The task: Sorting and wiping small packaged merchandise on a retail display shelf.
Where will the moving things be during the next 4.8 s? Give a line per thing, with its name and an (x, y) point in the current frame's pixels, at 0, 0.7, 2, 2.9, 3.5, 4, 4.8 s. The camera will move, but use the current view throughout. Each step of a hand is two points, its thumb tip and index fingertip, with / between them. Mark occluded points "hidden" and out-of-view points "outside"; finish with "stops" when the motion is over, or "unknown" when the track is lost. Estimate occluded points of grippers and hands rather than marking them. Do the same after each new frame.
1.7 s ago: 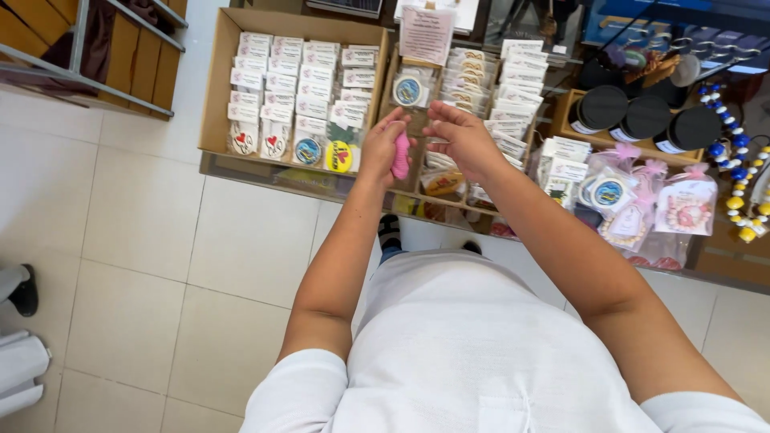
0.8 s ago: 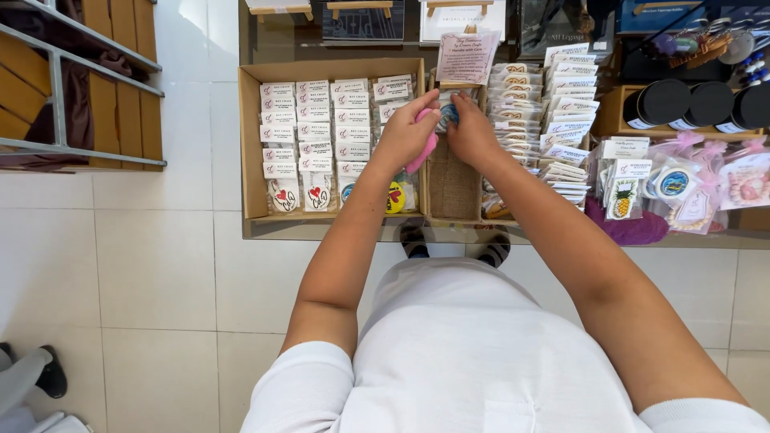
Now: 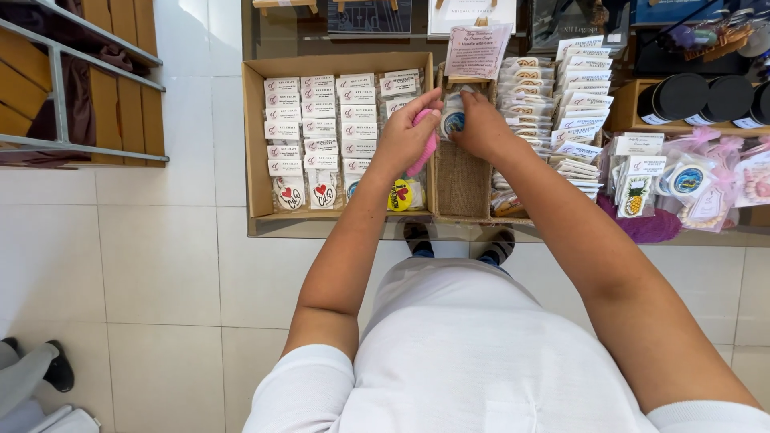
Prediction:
pink cloth: (425, 147) (420, 149) (498, 166) (600, 221) (602, 211) (599, 211) (560, 215)
packaged round blue badge: (455, 123) (456, 128) (526, 149) (657, 175) (629, 165) (645, 173) (645, 171)
left hand: (439, 114)/(440, 91) (434, 115)/(438, 92) (517, 166)/(498, 126) (620, 221)/(611, 193) (623, 208)/(607, 174) (620, 207)/(617, 184) (580, 207)/(575, 187)
right hand: (453, 138)/(465, 90) (455, 142)/(470, 97) (532, 149)/(533, 151) (658, 171)/(657, 157) (636, 163)/(644, 142) (647, 164)/(674, 139) (595, 173)/(595, 165)

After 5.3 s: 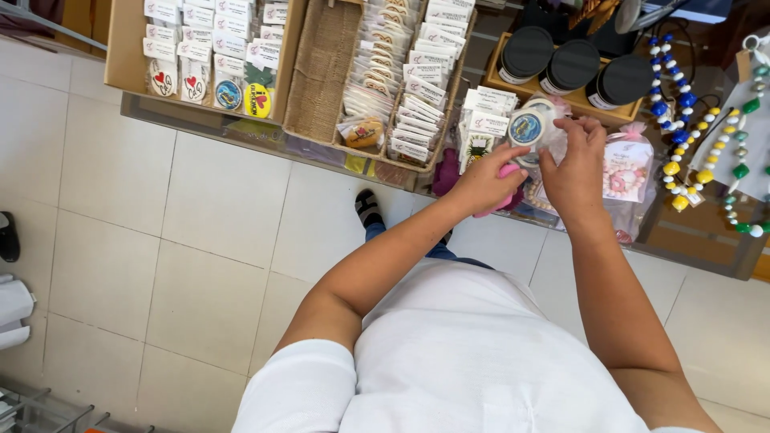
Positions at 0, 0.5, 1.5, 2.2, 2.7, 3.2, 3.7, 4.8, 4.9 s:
pink cloth: (508, 176) (513, 168) (443, 155) (376, 131) (328, 115) (350, 112) (427, 146) (378, 44) (383, 55)
packaged round blue badge: (525, 127) (529, 124) (502, 123) (512, 125) stops
left hand: (526, 175)/(530, 149) (527, 168)/(530, 145) (451, 141)/(440, 110) (366, 125)/(355, 94) (311, 106)/(318, 84) (347, 110)/(356, 102) (427, 140)/(437, 134) (369, 48)/(367, 45) (369, 59)/(373, 57)
right hand: (542, 152)/(558, 123) (534, 154)/(551, 124) (508, 144)/(521, 121) (390, 140)/(390, 129) (343, 120)/(343, 107) (362, 122)/(366, 117) (467, 155)/(463, 159) (369, 109)/(370, 94) (372, 109)/(373, 94)

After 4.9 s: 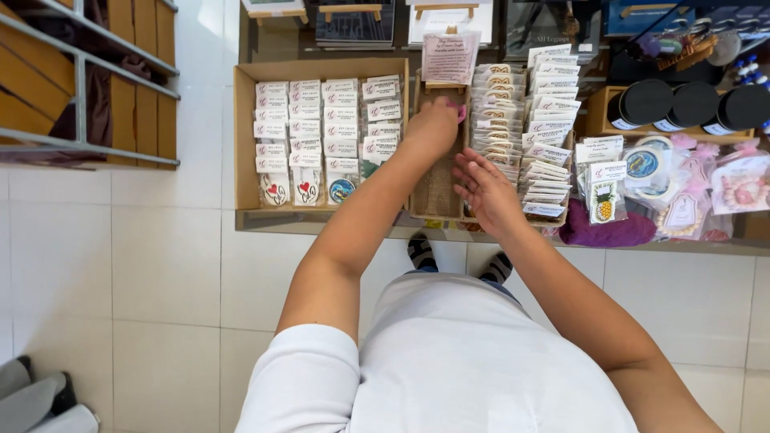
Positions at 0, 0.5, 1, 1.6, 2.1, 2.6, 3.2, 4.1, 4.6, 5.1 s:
pink cloth: (461, 113) (470, 104) hidden hidden (475, 234) (565, 249) (614, 260) (605, 234) (581, 230) (587, 230)
left hand: (449, 120)/(449, 116) (470, 99)/(454, 106) (466, 134)/(454, 131) (454, 203)/(448, 206) (478, 237)/(472, 232) (565, 235)/(565, 218) (632, 251)/(613, 213) (606, 228)/(604, 218) (599, 236)/(577, 209) (604, 235)/(590, 212)
right hand: (473, 165)/(466, 151) (472, 163)/(462, 151) (486, 170)/(479, 160) (496, 181)/(491, 175) (510, 192)/(504, 185) (579, 245)/(578, 213) (618, 269)/(609, 230) (627, 243)/(617, 229) (638, 176)/(647, 173) (638, 158)/(639, 164)

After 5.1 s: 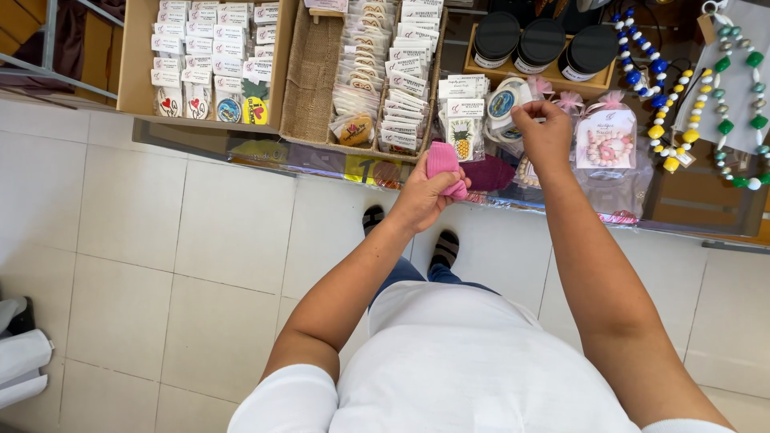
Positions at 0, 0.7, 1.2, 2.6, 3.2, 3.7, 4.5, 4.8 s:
pink cloth: (445, 170) (440, 152) (424, 134) (328, 96) (337, 99) (323, 79) (284, 44) (290, 47)
packaged round blue badge: (502, 105) (499, 114) (442, 127) (363, 100) (339, 90) (349, 45) (338, 43) (342, 41)
left hand: (457, 174)/(452, 153) (442, 155)/(443, 135) (415, 159)/(424, 126) (323, 119)/(321, 84) (331, 104)/(343, 87) (316, 86)/(317, 66) (281, 52)/(280, 33) (287, 56)/(285, 35)
right hand: (514, 107)/(519, 114) (524, 106)/(512, 96) (454, 130)/(454, 117) (373, 110)/(386, 87) (355, 100)/(365, 79) (362, 55)/(367, 39) (353, 47)/(354, 33) (355, 43)/(356, 32)

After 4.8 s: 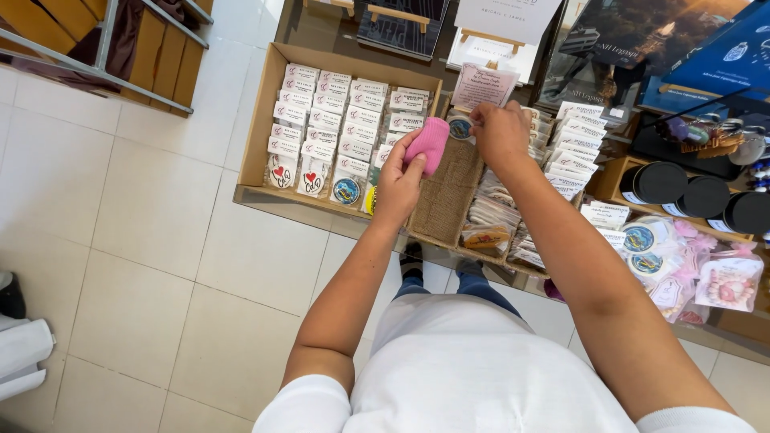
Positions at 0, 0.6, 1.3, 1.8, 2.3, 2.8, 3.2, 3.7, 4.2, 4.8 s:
pink cloth: (427, 144) (433, 146) (424, 157) (423, 166) (421, 171) (419, 179) (429, 183) (514, 209) (589, 252) (610, 254)
left hand: (424, 155)/(423, 130) (427, 157)/(428, 133) (418, 167)/(419, 143) (416, 176)/(419, 152) (414, 180)/(417, 156) (412, 188)/(415, 163) (422, 193)/(425, 168) (501, 209)/(507, 170) (596, 248)/(595, 230) (617, 260)/(619, 243)
right hand: (472, 131)/(475, 120) (469, 138)/(463, 116) (447, 150)/(452, 129) (446, 149)/(448, 128) (457, 147)/(465, 118) (456, 151)/(466, 125) (465, 152)/(468, 133) (518, 214)/(518, 200) (597, 260)/(592, 242) (656, 235)/(665, 228)

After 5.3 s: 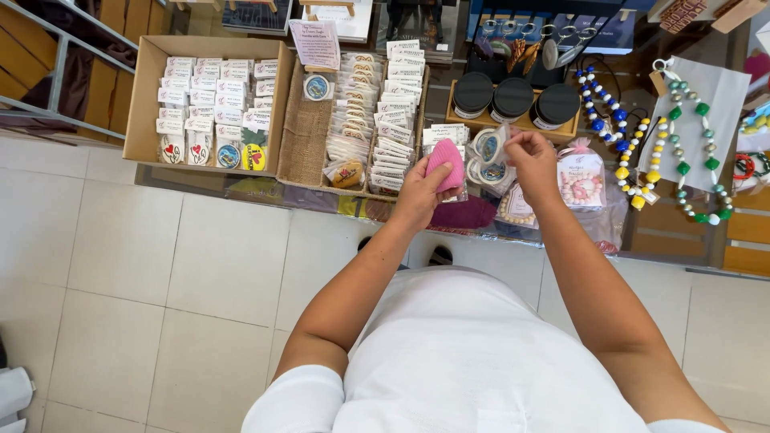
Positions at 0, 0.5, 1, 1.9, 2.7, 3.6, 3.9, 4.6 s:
pink cloth: (445, 166) (442, 144) (377, 139) (326, 131) (285, 138) (249, 116) (272, 128) (339, 151)
packaged round blue badge: (488, 144) (456, 146) (385, 135) (352, 139) (296, 126) (297, 100) (284, 98) (347, 142)
left hand: (448, 164)/(453, 158) (437, 162)/(449, 134) (373, 155)/(372, 128) (327, 143)/(327, 111) (281, 153)/(278, 122) (248, 124)/(246, 100) (268, 131)/(271, 104) (347, 152)/(354, 147)
right hand: (508, 143)/(512, 143) (473, 146)/(471, 143) (401, 143)/(395, 127) (370, 129)/(374, 114) (328, 116)/(315, 116) (325, 97)/(327, 84) (320, 103)/(326, 85) (390, 150)/(390, 139)

